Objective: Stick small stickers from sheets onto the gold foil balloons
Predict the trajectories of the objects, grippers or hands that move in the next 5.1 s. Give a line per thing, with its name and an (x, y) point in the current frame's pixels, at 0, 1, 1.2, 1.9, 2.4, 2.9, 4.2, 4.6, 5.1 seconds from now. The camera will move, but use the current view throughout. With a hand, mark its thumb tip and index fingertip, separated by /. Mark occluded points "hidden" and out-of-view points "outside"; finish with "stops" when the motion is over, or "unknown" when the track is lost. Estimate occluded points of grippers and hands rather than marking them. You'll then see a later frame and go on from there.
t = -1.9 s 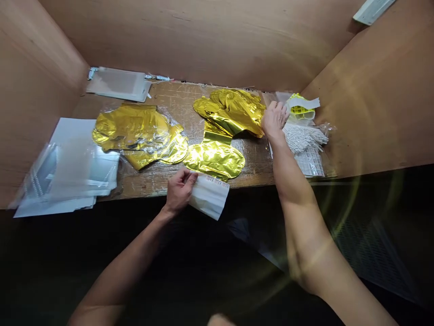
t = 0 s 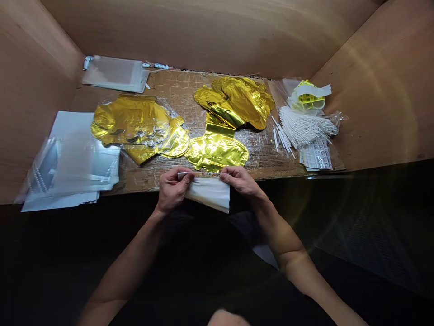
white sticker sheet: (208, 193) (212, 197) (212, 197) (210, 197) (207, 204) (209, 195) (202, 192) (208, 209) (206, 204)
gold foil balloon: (217, 151) (217, 151) (217, 151) (217, 151) (215, 150) hidden (241, 100) stops
left hand: (195, 173)/(192, 176) (203, 177)/(201, 178) (204, 177)/(202, 177) (202, 176)/(201, 178) (214, 191)/(214, 192) (206, 180)/(205, 181) (193, 171)/(188, 175) (208, 190)/(206, 191) (210, 192)/(212, 194)
right hand: (219, 176)/(223, 182) (214, 180)/(214, 179) (214, 180)/(216, 178) (216, 174)/(216, 176) (217, 159)/(221, 160) unknown

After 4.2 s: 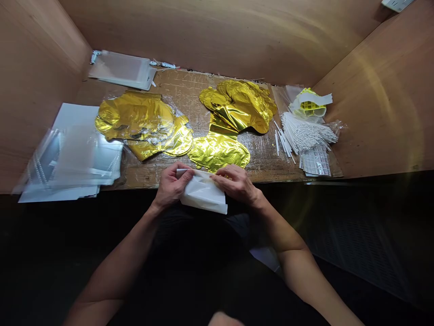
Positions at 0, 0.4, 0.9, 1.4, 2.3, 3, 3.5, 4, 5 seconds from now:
white sticker sheet: (203, 192) (208, 209) (206, 204) (204, 207) (197, 186) (195, 187) (196, 188) (199, 191) (203, 198)
gold foil balloon: (219, 152) (218, 153) (218, 151) (233, 132) (247, 106) stops
left hand: (196, 170)/(190, 174) (209, 190)/(207, 191) (211, 193)/(212, 195) (210, 191)/(210, 193) (186, 165)/(179, 169) (185, 166)/(178, 171) (185, 167)/(178, 172) (190, 173)/(186, 168) (210, 174)/(203, 185)
right hand: (215, 181)/(210, 181) (218, 163)/(219, 167) (214, 165)/(218, 167) (242, 121)/(247, 130) (219, 176)/(213, 177) (219, 180)/(212, 180) (216, 181)/(211, 182) (215, 180)/(215, 170) (218, 181)/(214, 183)

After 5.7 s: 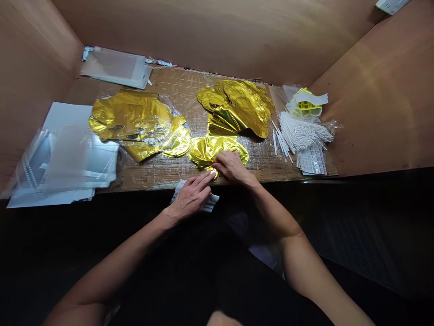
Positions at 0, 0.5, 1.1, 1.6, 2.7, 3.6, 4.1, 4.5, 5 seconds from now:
white sticker sheet: (202, 200) (203, 196) (217, 188) (218, 188) (215, 191) (207, 190) (208, 196) (208, 191) (209, 184)
gold foil balloon: (218, 151) (246, 107) (247, 104) (247, 104) (247, 104) (247, 104) (247, 104) (247, 104) hidden
gold foil balloon: hidden (219, 154) (219, 154) (219, 154) (219, 154) (219, 154) (217, 154) (215, 154) (247, 106)
left hand: (208, 192)/(211, 193) (208, 188)/(209, 190) (203, 184)/(201, 176) (210, 190)/(204, 167) (214, 178)/(207, 178) (203, 169)/(204, 176) (210, 185)/(214, 182) (212, 187)/(215, 184) (202, 169)/(203, 171)
right hand: (215, 163)/(218, 164) (253, 109)/(253, 117) (237, 179)/(232, 176) (235, 197)/(237, 185) (220, 181)/(218, 184) (213, 178)/(210, 182) (214, 162)/(220, 162) (218, 153)/(222, 160) (210, 168)/(208, 167)

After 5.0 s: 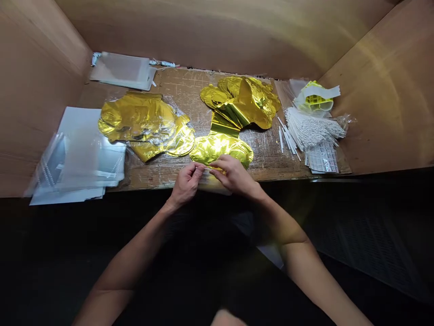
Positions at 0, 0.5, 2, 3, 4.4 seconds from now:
white sticker sheet: (213, 183) (214, 192) (218, 187) (212, 190) (217, 194)
gold foil balloon: (222, 149) (222, 149) (244, 124) (247, 104) hidden
gold foil balloon: hidden hidden (220, 153) (220, 153) (247, 112)
left hand: (205, 168)/(207, 170) (209, 177)/(204, 160) (207, 187)/(212, 187) (205, 170)/(203, 176) (212, 184)/(212, 187)
right hand: (213, 167)/(212, 166) (208, 171)/(208, 173) (251, 118)/(254, 127) (220, 178)/(210, 176) (262, 107)/(258, 116)

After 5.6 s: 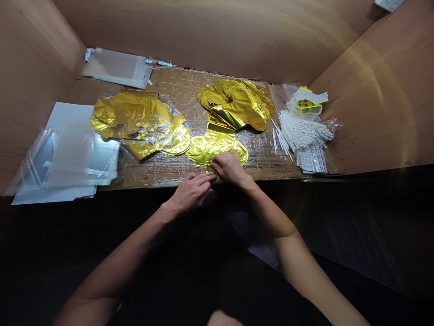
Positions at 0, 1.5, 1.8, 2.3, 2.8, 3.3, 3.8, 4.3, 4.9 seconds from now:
white sticker sheet: (207, 197) (203, 188) (207, 188) (206, 190) (206, 192) (209, 190) (209, 196) (212, 191) (206, 195)
gold foil balloon: (217, 149) (234, 122) stops
left hand: (211, 188)/(213, 190) (196, 170)/(196, 158) (209, 171)/(206, 178) (207, 171)/(202, 179) (206, 172)/(203, 179) (208, 176)/(207, 179) (209, 176)/(205, 184) (211, 178)/(209, 183) (207, 175)/(202, 184)
right hand: (212, 163)/(215, 164) (214, 177)/(212, 177) (216, 175)/(211, 175) (216, 177)/(209, 172) (212, 180)/(210, 174) (212, 179)/(220, 188) (215, 181)/(218, 183) (217, 178)/(216, 182) (216, 185)/(212, 187)

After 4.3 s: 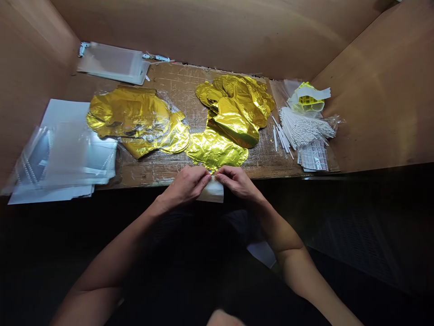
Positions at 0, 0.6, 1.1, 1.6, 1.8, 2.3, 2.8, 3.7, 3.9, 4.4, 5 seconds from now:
white sticker sheet: (212, 190) (205, 194) (202, 200) (201, 200) (202, 200) (212, 181) (207, 179) (204, 195) (207, 200) (205, 195) (202, 204)
gold foil balloon: (216, 151) (216, 151) (213, 149) (214, 147) (219, 143) (240, 117) stops
left hand: (210, 176)/(208, 181) (206, 173)/(201, 183) (208, 184)/(214, 182) (207, 186)/(208, 186) (207, 185)/(211, 183) (208, 172)/(207, 173) (200, 174)/(193, 161) (202, 182)/(200, 154) (205, 184)/(199, 154) (202, 186)/(197, 157) (201, 188)/(201, 159)
right hand: (216, 176)/(215, 180) (215, 184)/(211, 185) (212, 156)/(212, 156) (214, 156)/(218, 161) (223, 135)/(228, 142) (211, 176)/(211, 170) (230, 169)/(230, 161) (203, 178)/(205, 183) (203, 177)/(204, 180) (203, 183)/(203, 184) (207, 178)/(208, 185)

